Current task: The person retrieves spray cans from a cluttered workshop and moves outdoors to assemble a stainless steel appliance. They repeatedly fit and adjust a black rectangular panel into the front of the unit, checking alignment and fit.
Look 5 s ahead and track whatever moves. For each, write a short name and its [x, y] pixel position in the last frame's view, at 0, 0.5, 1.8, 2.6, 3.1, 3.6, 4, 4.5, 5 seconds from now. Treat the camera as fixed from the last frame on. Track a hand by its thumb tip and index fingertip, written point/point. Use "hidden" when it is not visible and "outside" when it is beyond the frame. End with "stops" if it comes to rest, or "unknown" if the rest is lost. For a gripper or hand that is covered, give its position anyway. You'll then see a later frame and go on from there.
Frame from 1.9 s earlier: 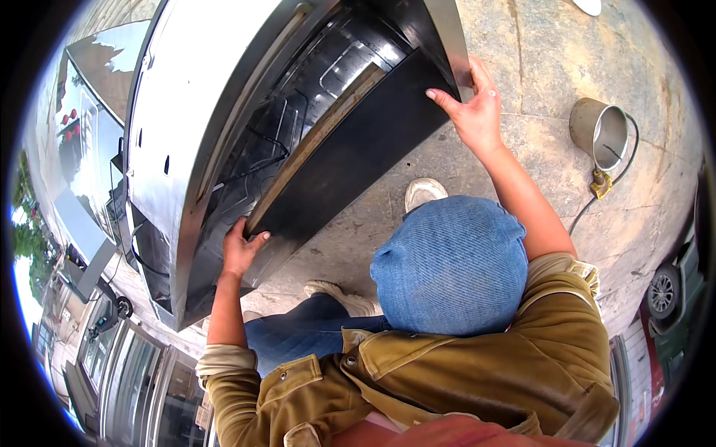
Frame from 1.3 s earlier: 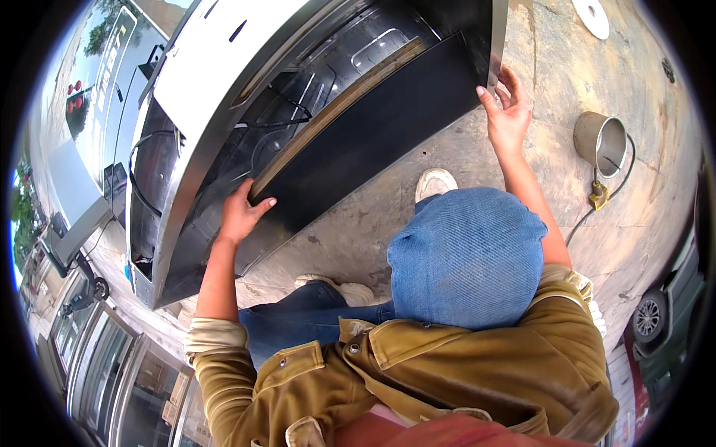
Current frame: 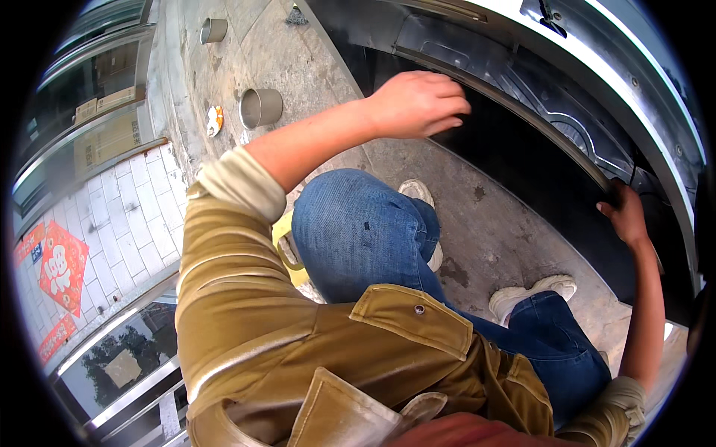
black rectangular glass panel: [537, 168] [503, 160] hidden [508, 164] [504, 153] [510, 151] [508, 144] [510, 147] [515, 147]
left hand: [456, 123]/[463, 110] [380, 79]/[365, 54] outside outside outside outside outside outside outside
right hand: [604, 206]/[612, 185] [610, 235]/[618, 211] [610, 243]/[615, 228] [610, 222]/[615, 204] [611, 213]/[617, 188] [602, 200]/[611, 186] [601, 185]/[613, 186] [602, 191]/[612, 188] [605, 192]/[619, 195]

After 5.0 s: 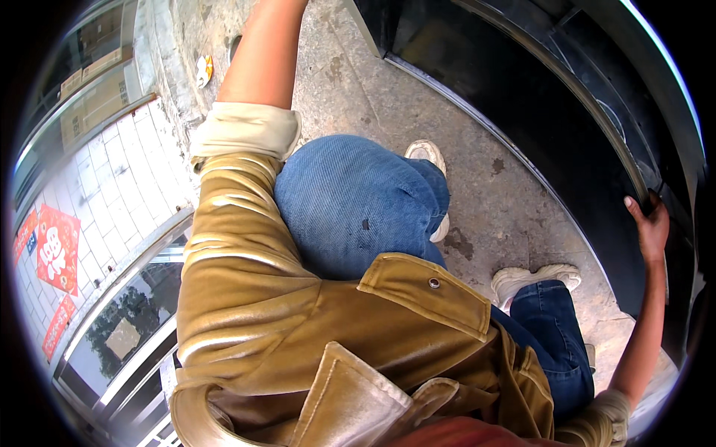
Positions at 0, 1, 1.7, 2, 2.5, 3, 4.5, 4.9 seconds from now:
black rectangular glass panel: [543, 123] [579, 106] [582, 109] [582, 108] [576, 107] [575, 99] [533, 124] [535, 125]
right hand: [631, 198]/[642, 205] [654, 207]/[664, 212] [649, 211]/[664, 204] [652, 210]/[664, 212] [649, 213]/[662, 210] [650, 210]/[662, 212] [627, 237]/[645, 245] [628, 233]/[646, 233]

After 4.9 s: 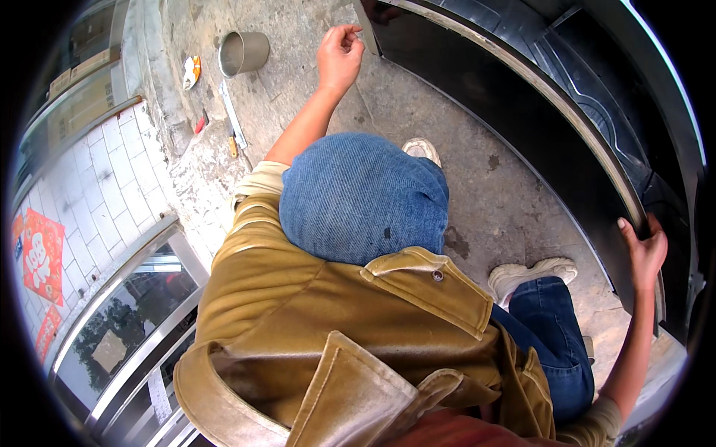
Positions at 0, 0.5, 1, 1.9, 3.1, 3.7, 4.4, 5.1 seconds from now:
black rectangular glass panel: [531, 121] [528, 115] [529, 114] [521, 110] [512, 96] [527, 114] [538, 120] [505, 86]
left hand: [357, 41]/[359, 31] [361, 28]/[361, 17] [361, 24]/[361, 12] outside outside outside outside outside
right hand: [625, 219]/[642, 219] [613, 218]/[633, 218] [611, 216]/[631, 214] [609, 221]/[627, 219] [609, 236]/[624, 234] [613, 217]/[631, 208] [587, 113]/[592, 95] [425, 3]/outside

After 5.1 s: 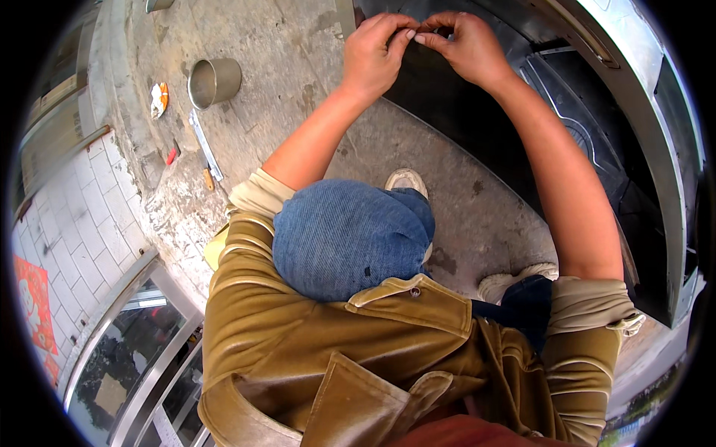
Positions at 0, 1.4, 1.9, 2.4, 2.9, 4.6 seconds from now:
black rectangular glass panel: [498, 129] [526, 160] [547, 190] [568, 213] [581, 213] [584, 263]
left hand: [411, 31]/[410, 25] [410, 28]/[410, 16] [521, 130]/[530, 96] [519, 142]/[514, 104] [536, 156]/[540, 129] [507, 216]/[518, 191]
right hand: [420, 39]/[425, 30] [569, 123]/[572, 129] [565, 123]/[566, 131] [585, 311]/[583, 313] [556, 298]/[555, 298] [588, 289]/[590, 280]

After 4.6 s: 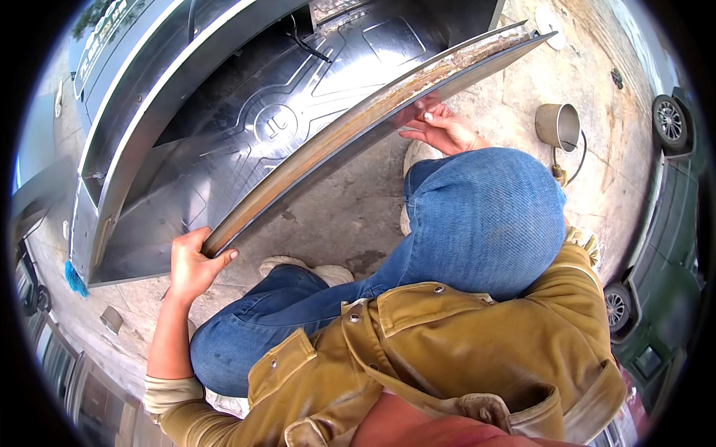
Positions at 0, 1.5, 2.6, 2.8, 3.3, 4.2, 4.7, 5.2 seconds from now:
black rectangular glass panel: [347, 140] [147, 216] [176, 287] [189, 272] [216, 257] [231, 237] [232, 230] [239, 224]
left hand: [233, 252]/[208, 247] [169, 289]/[164, 220] [115, 351]/[109, 340] [129, 338]/[124, 322] [161, 309]/[158, 301] [179, 294]/[177, 290] [180, 288]/[178, 284] [178, 279]/[174, 275]

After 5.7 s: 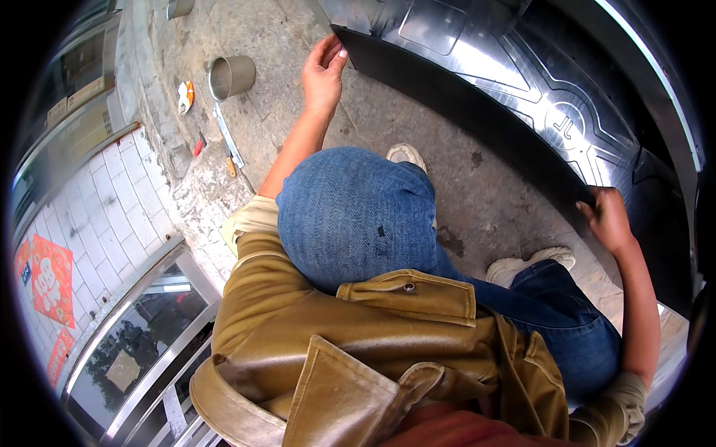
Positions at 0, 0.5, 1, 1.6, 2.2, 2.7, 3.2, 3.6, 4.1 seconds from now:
black rectangular glass panel: [487, 125] [489, 126] [500, 123] [504, 40] [680, 337] [605, 287] [661, 308] [648, 328] [611, 274]
left hand: [345, 51]/[335, 36] [346, 61]/[340, 48] [393, 119]/[396, 112] [446, 154]/[475, 121] unknown
right hand: [583, 207]/[587, 198] [586, 201]/[586, 181] [600, 225]/[606, 214] [649, 275]/[662, 276] unknown

